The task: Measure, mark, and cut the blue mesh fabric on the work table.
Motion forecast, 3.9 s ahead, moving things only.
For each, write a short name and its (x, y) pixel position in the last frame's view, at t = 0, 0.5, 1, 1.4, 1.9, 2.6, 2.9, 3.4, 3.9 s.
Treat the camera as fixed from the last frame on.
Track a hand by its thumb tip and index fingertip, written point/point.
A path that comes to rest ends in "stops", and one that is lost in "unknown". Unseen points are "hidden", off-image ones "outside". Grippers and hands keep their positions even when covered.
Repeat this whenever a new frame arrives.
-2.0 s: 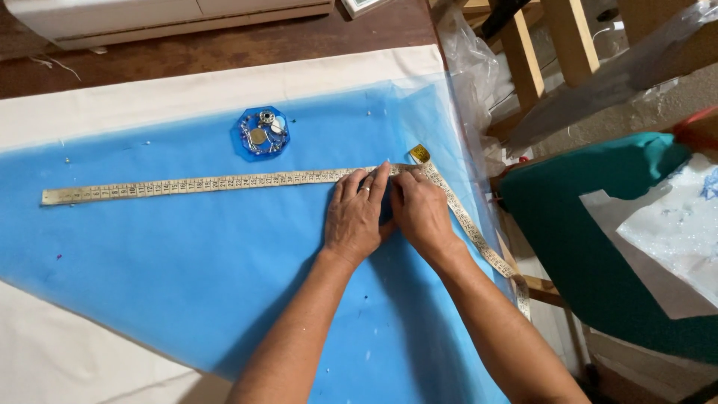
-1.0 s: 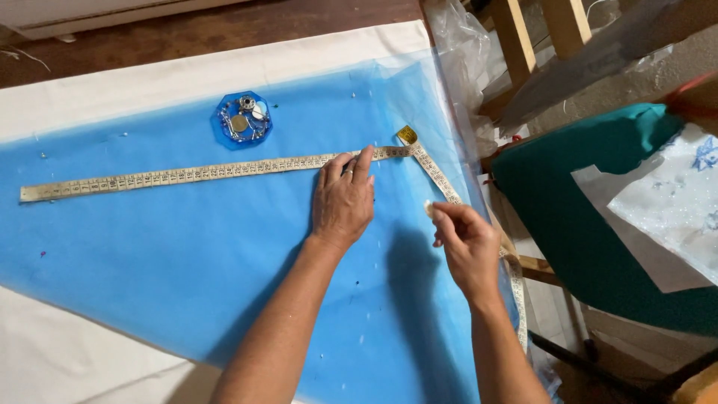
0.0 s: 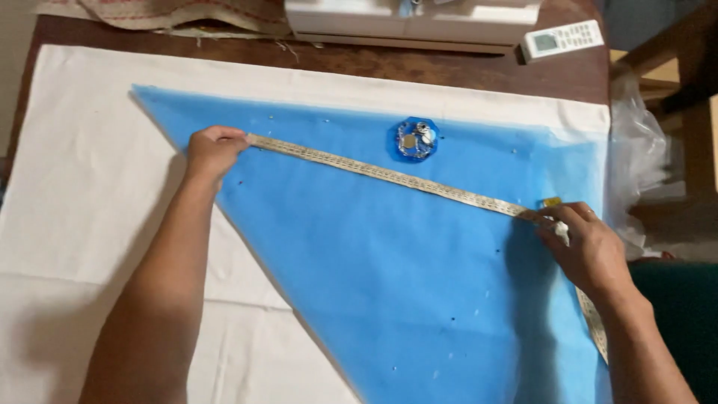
yellow and white measuring tape: (415, 183) (418, 183) (405, 229) (403, 232) (386, 222) (386, 211) (403, 220) (411, 214) (405, 214)
left hand: (249, 139)/(246, 135) (252, 134)/(246, 131) (249, 144)/(245, 141) (247, 147)/(246, 144) (238, 146)/(232, 146) (227, 141)/(220, 140) (234, 139)/(235, 141) (246, 141)/(240, 138) (250, 144)/(245, 140)
right hand: (544, 232)/(544, 213) (558, 228)/(559, 221) (543, 302)/(539, 299) (530, 299)/(528, 302) (540, 293)/(551, 301) (557, 277)/(570, 286) (561, 284)/(576, 294) (561, 280)/(574, 292) (562, 286)/(570, 292)

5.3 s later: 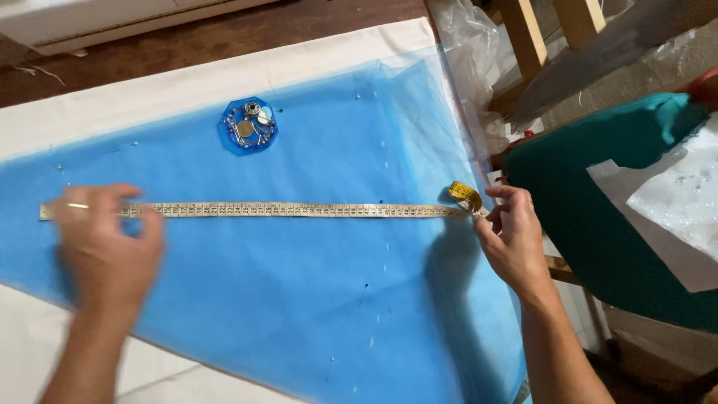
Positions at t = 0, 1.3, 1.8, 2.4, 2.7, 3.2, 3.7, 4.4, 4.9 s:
small white tailor's chalk: hidden (407, 206) (394, 197) (388, 194) (388, 193) (398, 215) (393, 215) (392, 214) (475, 196)
left hand: (145, 214)/(138, 199) (422, 264)/(392, 214) (423, 262)/(393, 215) (422, 264)/(392, 216) (421, 264)/(392, 217) (400, 255)/(379, 196) (397, 256)/(381, 197) (396, 256)/(380, 198) (399, 246)/(377, 197)
right hand: (476, 216)/(486, 194) (411, 213)/(407, 200) (396, 199)/(394, 192) (392, 197)/(391, 194) (393, 196)/(391, 190) (400, 218)/(399, 212) (395, 220)/(394, 214) (393, 219)/(393, 213) (486, 179)/(483, 190)

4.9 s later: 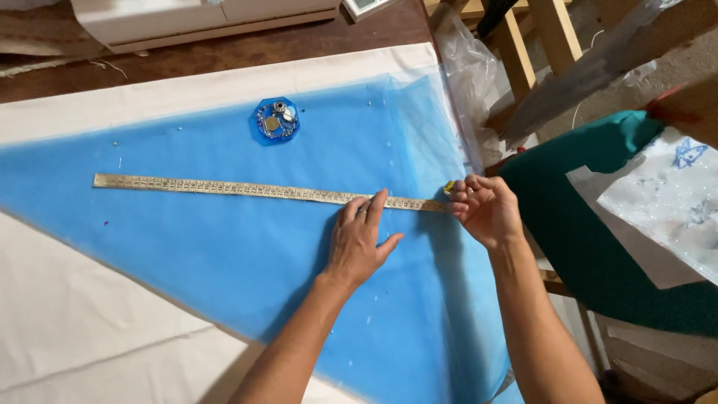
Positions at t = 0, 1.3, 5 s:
yellow and white measuring tape: (297, 193) outside hidden
left hand: (400, 235)/(383, 190) outside unknown

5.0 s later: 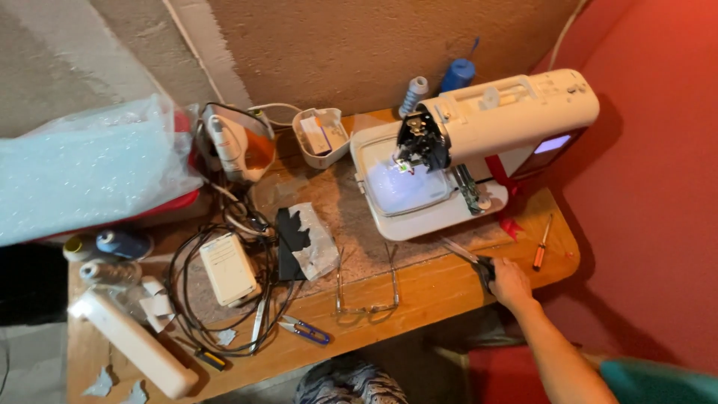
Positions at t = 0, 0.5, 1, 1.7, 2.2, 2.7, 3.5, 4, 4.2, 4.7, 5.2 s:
black-handled scissors: (476, 264) (398, 359) outside outside outside outside outside outside outside outside outside
right hand: (493, 284)/(494, 265) (387, 376)/(394, 358) outside outside outside outside outside outside outside outside outside

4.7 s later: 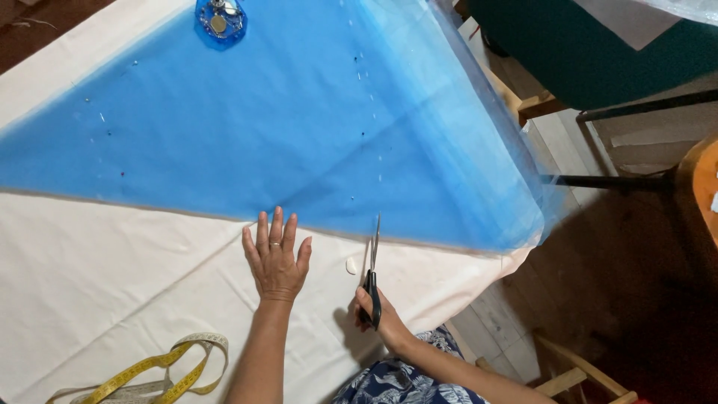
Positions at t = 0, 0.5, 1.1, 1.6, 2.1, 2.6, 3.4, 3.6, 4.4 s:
black-handled scissors: (371, 273) (373, 262) (375, 256) (378, 247) (382, 231) (384, 215) (387, 194) (387, 184) (389, 172)
right hand: (357, 292)/(355, 305) (357, 280)/(354, 299) (361, 273)/(360, 292) (366, 261)/(366, 285) (370, 242)/(370, 268) (373, 224)/(374, 254) (375, 205)/(381, 233) (376, 198)/(385, 225) (378, 187)/(390, 216)

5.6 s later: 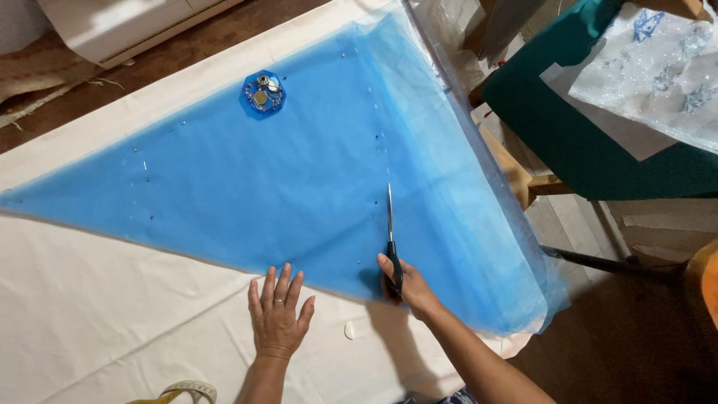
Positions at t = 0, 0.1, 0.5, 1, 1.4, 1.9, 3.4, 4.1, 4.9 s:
black-handled scissors: (392, 242) (391, 242) (389, 233) (416, 286) (437, 301) (531, 280) (385, 248) (393, 220) (393, 204)
blue mesh fabric: (317, 194) (317, 194) (317, 194) (317, 194) (317, 192) (320, 178) (320, 179) (319, 193) (319, 193)
left hand: (312, 296)/(301, 272) (312, 295)/(301, 271) (312, 296)/(301, 271) (313, 297)/(303, 274) (334, 285)/(364, 264) (310, 231)/(311, 232) (286, 240)/(294, 240) (300, 237)/(278, 216) (301, 242)/(270, 219)
right hand: (377, 255)/(389, 284) (377, 256)/(389, 282) (376, 247)/(388, 284) (406, 320)/(421, 323) (463, 322)/(460, 301) (501, 292)/(504, 299) (376, 255)/(371, 279) (377, 228)/(378, 245) (380, 213)/(390, 244)

